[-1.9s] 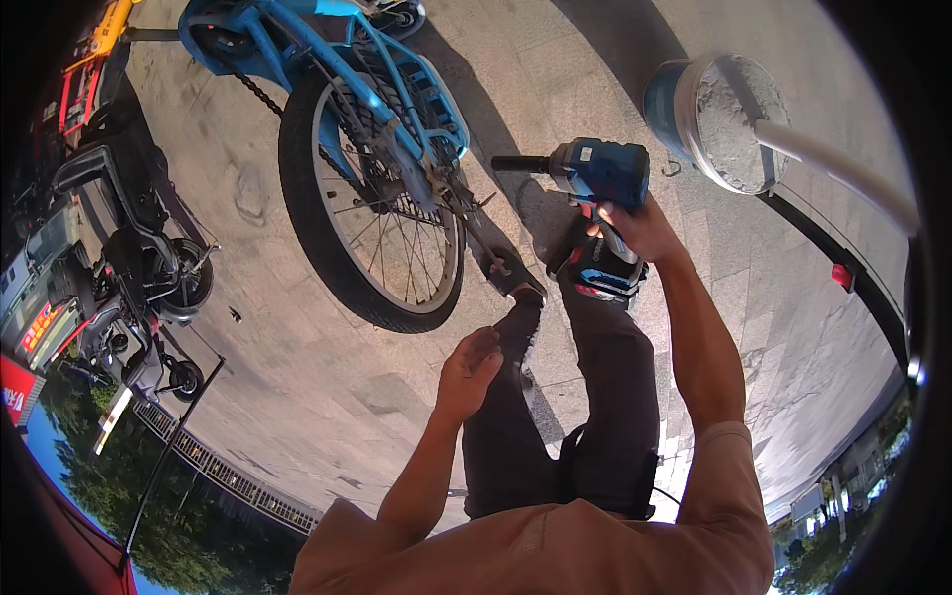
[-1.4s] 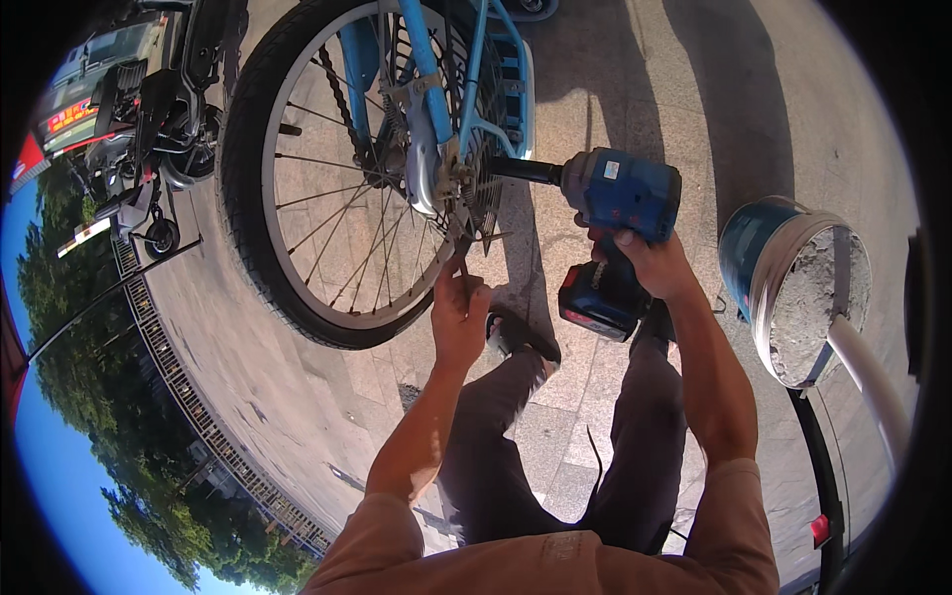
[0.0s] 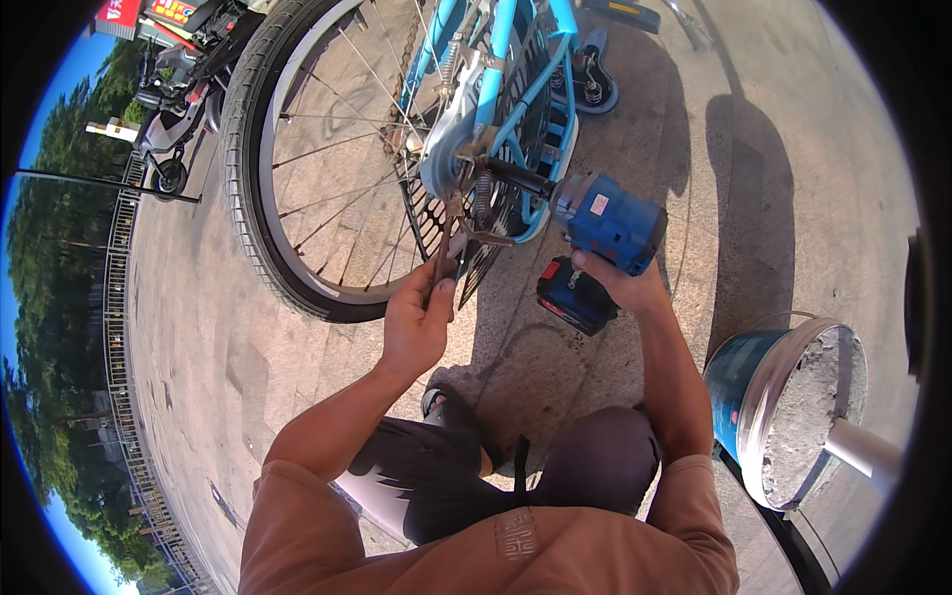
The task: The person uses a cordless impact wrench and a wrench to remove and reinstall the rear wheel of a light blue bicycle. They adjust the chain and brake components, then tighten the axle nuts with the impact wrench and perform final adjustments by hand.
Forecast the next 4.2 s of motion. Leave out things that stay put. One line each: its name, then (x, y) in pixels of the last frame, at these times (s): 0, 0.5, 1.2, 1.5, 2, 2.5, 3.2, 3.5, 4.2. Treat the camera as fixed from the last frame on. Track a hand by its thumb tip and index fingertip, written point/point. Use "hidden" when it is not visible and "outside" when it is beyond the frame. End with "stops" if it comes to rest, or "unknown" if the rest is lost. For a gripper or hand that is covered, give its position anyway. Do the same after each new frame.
blue cordless impact wrench: (604, 231) (638, 265) (720, 266) (725, 292) (731, 288) stops
rusty bicycle kickstand with spring: (451, 223) (448, 219) (466, 211) (465, 213) (457, 213) (458, 211) (463, 205) stops
left hand: (451, 282)/(453, 264) (444, 284)/(450, 268) (432, 285)/(440, 267) stops
right hand: (577, 257)/(582, 231) (610, 284)/(618, 257) (700, 274)/(731, 253) (706, 296)/(717, 290) (581, 272)/(584, 252) (489, 184)/(494, 159) stops

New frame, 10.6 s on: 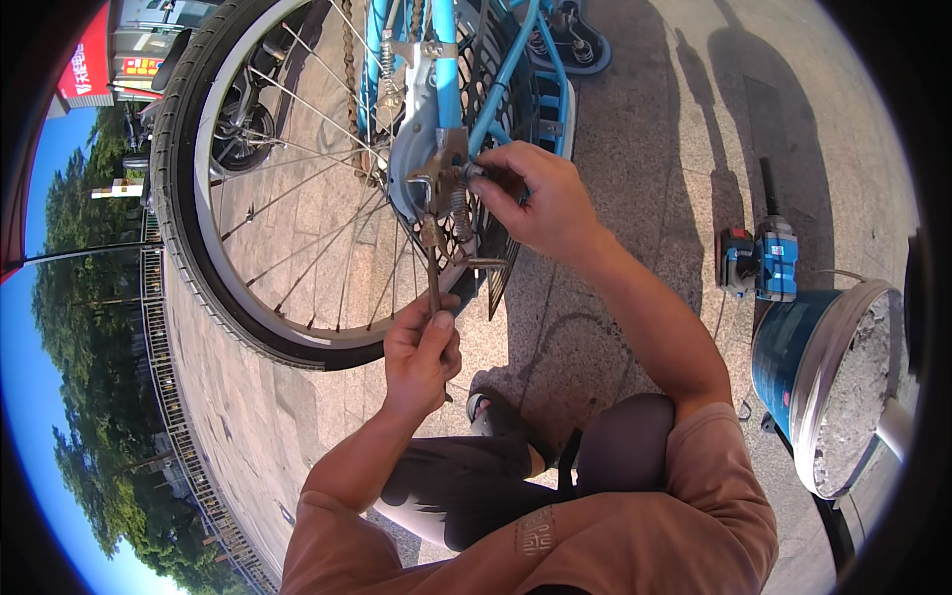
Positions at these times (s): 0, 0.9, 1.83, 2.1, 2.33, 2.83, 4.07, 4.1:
rusty bicycle kickstand with spring: (431, 238) (468, 248) (475, 232) stops
steel axle nut: (473, 171) (486, 171) (507, 169) stops
left hand: (444, 314)/(454, 300) (493, 295)/(488, 270) (370, 148)/(377, 145) (370, 142)/(378, 144) (371, 140)/(381, 142) (372, 139)/(382, 150) (377, 135)/(392, 149) (379, 136)/(393, 149)
right hand: (482, 189)/(487, 166) (488, 184)/(494, 168) (502, 172)/(521, 180) (500, 168)/(522, 186) (503, 169)/(523, 185) (499, 164)/(520, 188) (512, 171)/(540, 176) (513, 172)/(541, 176)

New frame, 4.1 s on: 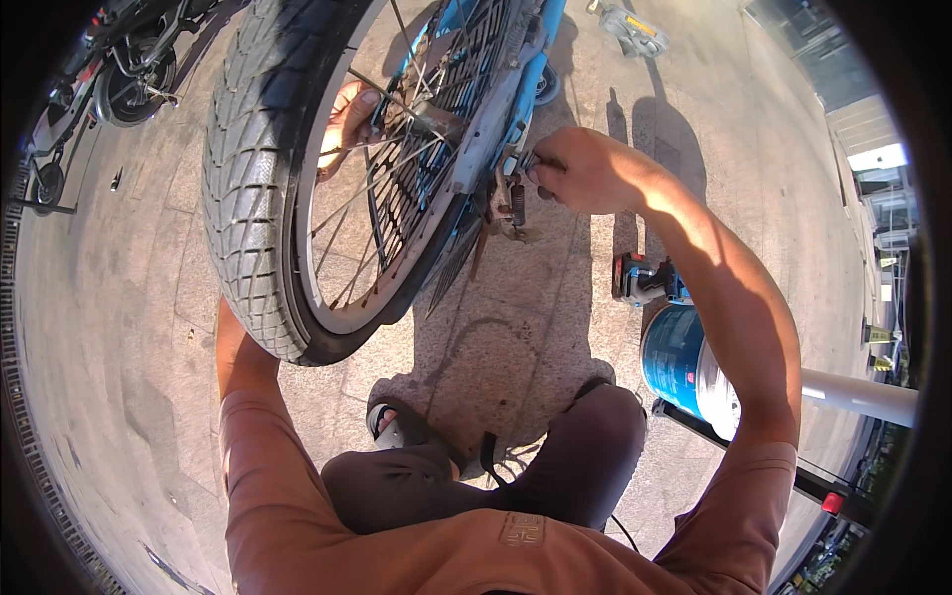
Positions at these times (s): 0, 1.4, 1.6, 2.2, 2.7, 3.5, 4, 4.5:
left hand: (373, 93)/(378, 114) (380, 91)/(384, 108) (380, 89)/(387, 103) (379, 91)/(387, 103) (368, 102)/(378, 111) (375, 95)/(383, 103) (356, 95)/(367, 102) (368, 88)/(380, 95)

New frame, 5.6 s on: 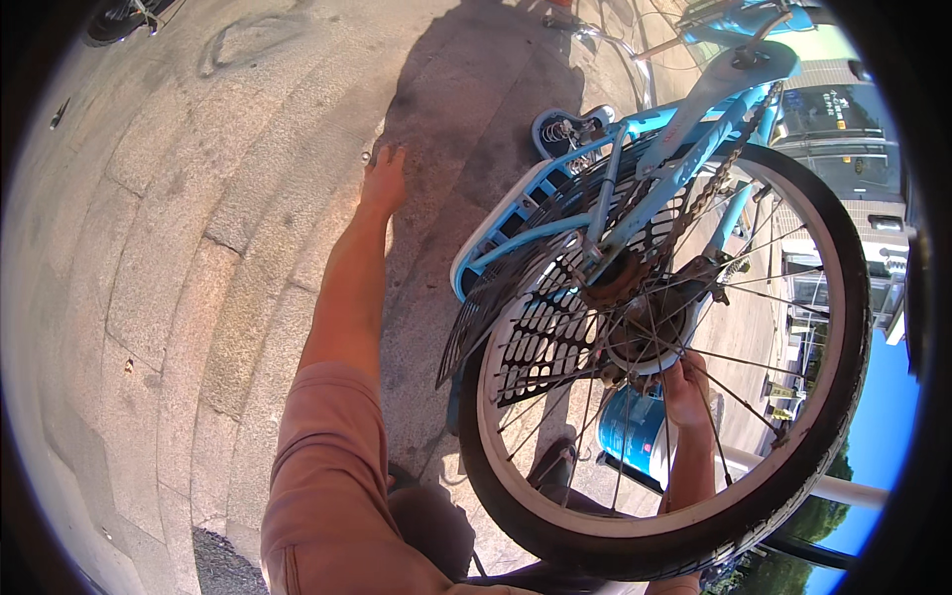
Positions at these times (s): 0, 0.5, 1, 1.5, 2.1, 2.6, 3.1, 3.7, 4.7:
steel axle nut: (366, 156) (455, 178) (514, 228) (543, 213) (567, 219) (564, 218) (567, 215) (573, 217) (579, 219)
left hand: (395, 174)/(398, 153) (448, 183)/(452, 170) (508, 230)/(515, 211) (541, 216)/(540, 194) (563, 211)/(553, 192) (565, 206)/(554, 196) (565, 206)/(563, 202) (570, 205)/(566, 209) (585, 212)/(569, 218)
right hand: (667, 353)/(653, 348) (662, 347)/(647, 346) (655, 336)/(640, 341) (664, 326)/(651, 307) (644, 346)/(647, 311) (666, 346)/(652, 346) (666, 342)/(650, 350) (664, 342)/(652, 346) (646, 342)/(652, 304)

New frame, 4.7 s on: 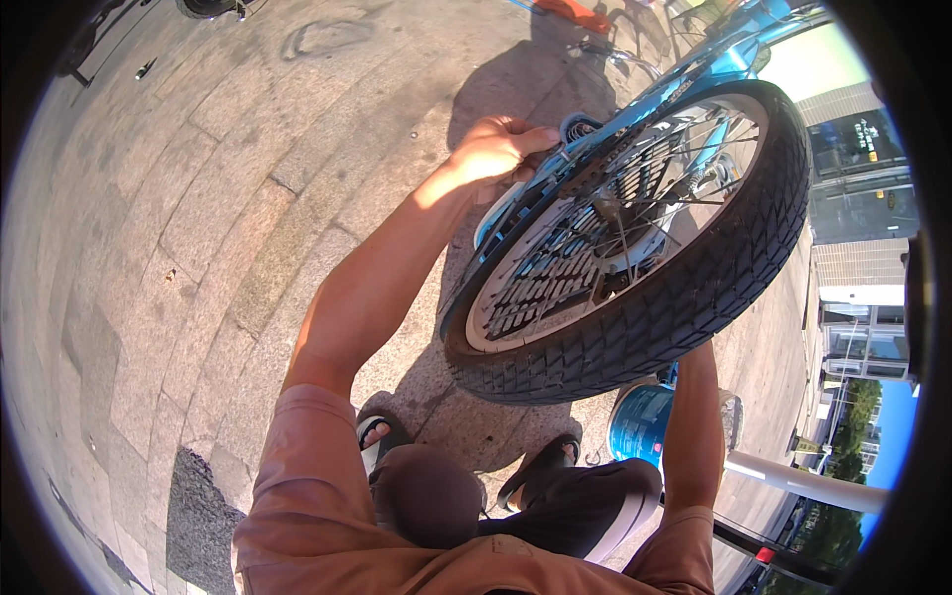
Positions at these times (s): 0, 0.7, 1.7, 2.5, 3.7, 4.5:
steel axle nut: hidden hidden hidden hidden (604, 247) (567, 216)
left hand: (560, 135)/(553, 148) (558, 138)/(561, 141) (556, 141)/(564, 142) (547, 136)/(552, 144) (519, 124)/(531, 127) (485, 110)/(486, 104)
right hand: (645, 293)/(652, 260) (645, 302)/(653, 270) (643, 293)/(654, 257) (645, 268)/(635, 271) (637, 255)/(626, 265) (595, 402)/(599, 396)

